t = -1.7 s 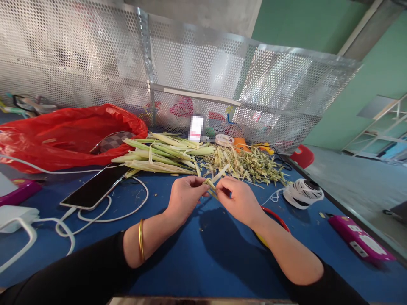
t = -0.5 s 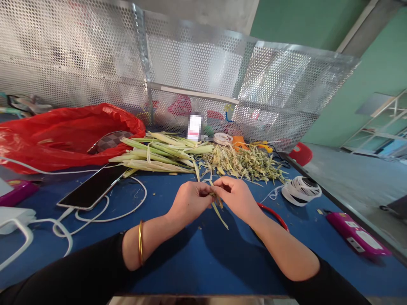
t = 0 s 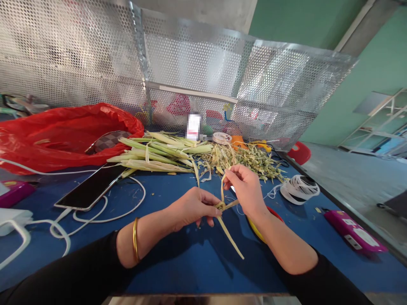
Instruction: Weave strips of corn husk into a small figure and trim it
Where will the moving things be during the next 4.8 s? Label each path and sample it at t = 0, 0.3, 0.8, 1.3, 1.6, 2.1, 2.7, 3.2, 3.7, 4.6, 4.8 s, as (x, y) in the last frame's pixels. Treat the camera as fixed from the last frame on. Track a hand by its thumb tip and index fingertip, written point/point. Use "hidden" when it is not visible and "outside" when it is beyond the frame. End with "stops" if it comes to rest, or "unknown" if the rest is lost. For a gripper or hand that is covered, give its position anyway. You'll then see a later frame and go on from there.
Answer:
woven corn husk strips: (222, 206) (218, 206) (209, 186) (210, 185) (203, 177) (203, 178) (204, 177) (207, 180) (206, 181) (214, 197) (214, 197)
left hand: (224, 214)/(226, 216) (228, 206)/(224, 216) (217, 185)/(215, 194) (214, 183)/(211, 191) (207, 174)/(206, 183) (208, 174)/(207, 177) (209, 177)/(207, 176) (211, 175)/(210, 183) (212, 180)/(203, 190) (221, 197)/(220, 205) (221, 199)/(221, 208)
right hand: (225, 170)/(227, 176) (217, 177)/(218, 181) (221, 172)/(219, 180) (234, 166)/(231, 166) (206, 190)/(206, 195) (199, 199)/(198, 207) (200, 199)/(205, 210) (212, 184)/(214, 194) (217, 188)/(220, 198) (216, 181)/(220, 189) (216, 180)/(219, 188)

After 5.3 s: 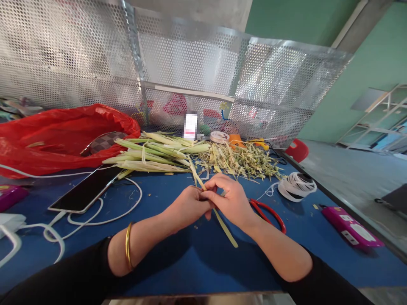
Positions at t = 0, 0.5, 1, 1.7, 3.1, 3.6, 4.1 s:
woven corn husk strips: (209, 197) (213, 201) (205, 183) stops
left hand: (215, 202)/(208, 217) (221, 209)/(211, 223) (208, 176)/(210, 187) (211, 182)/(212, 190) (208, 178)/(208, 182) (210, 182)/(214, 181) (207, 183)/(210, 182)
right hand: (205, 190)/(208, 193) (210, 186)/(214, 194) (208, 186)/(214, 196) (214, 176)/(215, 188) (213, 182)/(213, 190) (208, 184)/(209, 190) (209, 183)/(209, 192)

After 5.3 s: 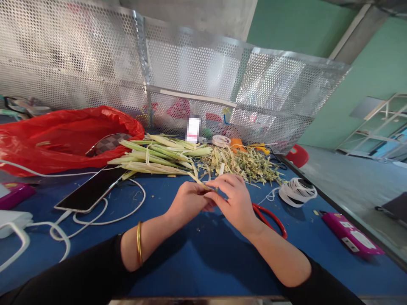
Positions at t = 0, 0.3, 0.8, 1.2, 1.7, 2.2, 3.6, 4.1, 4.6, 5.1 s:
woven corn husk strips: (211, 189) (208, 191) (208, 184) (208, 181) (208, 183) (218, 178) (208, 188) stops
left hand: (211, 198)/(217, 202) (211, 203)/(217, 212) (212, 181)/(212, 185) (212, 181)/(211, 179) (212, 184)/(212, 181) (208, 197)/(219, 175) (214, 188)/(211, 190) (206, 177)/(210, 186) (212, 186)/(210, 193) (214, 182)/(211, 192)
right hand: (210, 189)/(208, 186) (212, 190)/(211, 197) (215, 183)/(216, 187) (214, 184)/(218, 193) (213, 187)/(216, 189) (215, 185)/(221, 195) (211, 198)/(222, 202) (212, 198)/(220, 205) (215, 196)/(225, 200) (215, 193)/(224, 199)

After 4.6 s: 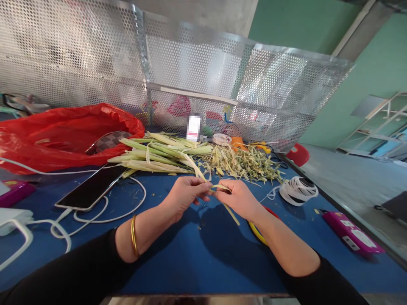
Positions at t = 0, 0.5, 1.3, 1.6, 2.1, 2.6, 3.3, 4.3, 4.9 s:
left hand: (213, 184)/(211, 191) (214, 180)/(212, 190) (211, 189)/(210, 199) (212, 186)/(214, 190) (213, 182)/(212, 184) (217, 186)/(216, 184) (210, 180)/(208, 183) (218, 192)/(215, 189) (213, 187)/(211, 185)
right hand: (215, 194)/(226, 199) (216, 192)/(225, 197) (216, 190)/(213, 193) (216, 189)/(211, 191) (210, 195)/(203, 193) (217, 187)/(214, 191) (211, 191)/(208, 191) (216, 185)/(219, 193) (223, 187)/(216, 184)

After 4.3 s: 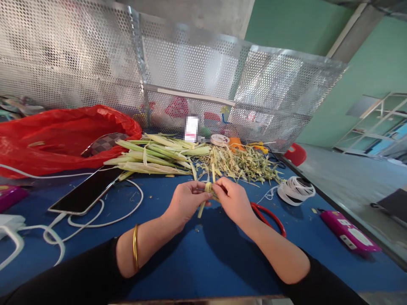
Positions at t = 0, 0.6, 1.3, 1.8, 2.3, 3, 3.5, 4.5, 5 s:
woven corn husk strips: (209, 186) (206, 185) (209, 186) (210, 188) (213, 198) (215, 201) (210, 193) (203, 182) (204, 183)
left hand: (216, 194)/(213, 190) (211, 188)/(209, 187) (212, 190)/(208, 190) (211, 192)/(209, 191) (211, 200)/(214, 204) (225, 207)/(219, 212) (221, 197)/(216, 204) (210, 178)/(208, 188) (213, 180)/(211, 189)
right hand: (214, 186)/(217, 194) (220, 189)/(213, 186) (216, 189)/(224, 201) (215, 191)/(225, 202) (213, 188)/(215, 194) (225, 174)/(225, 180) (225, 172)/(226, 170) (200, 198)/(200, 205) (200, 199)/(199, 210)

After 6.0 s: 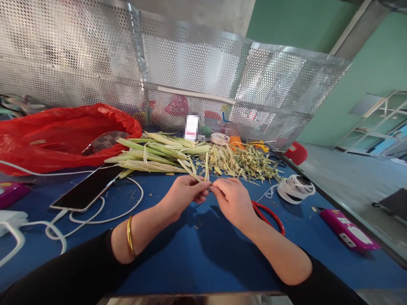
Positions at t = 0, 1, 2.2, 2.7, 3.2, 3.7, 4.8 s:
woven corn husk strips: (207, 180) (213, 195) (213, 191) (190, 176) (181, 175) (184, 183) (183, 183)
left hand: (213, 180)/(209, 190) (218, 196)/(216, 204) (217, 187)/(218, 197) (193, 173)/(193, 182) (184, 178)/(187, 178) (188, 184)/(186, 184) (185, 180)/(186, 184)
right hand: (213, 185)/(214, 196) (214, 183)/(221, 192) (223, 175)/(220, 176) (195, 179)/(197, 188) (188, 192)/(179, 187) (178, 207)/(177, 213) (188, 191)/(190, 203)

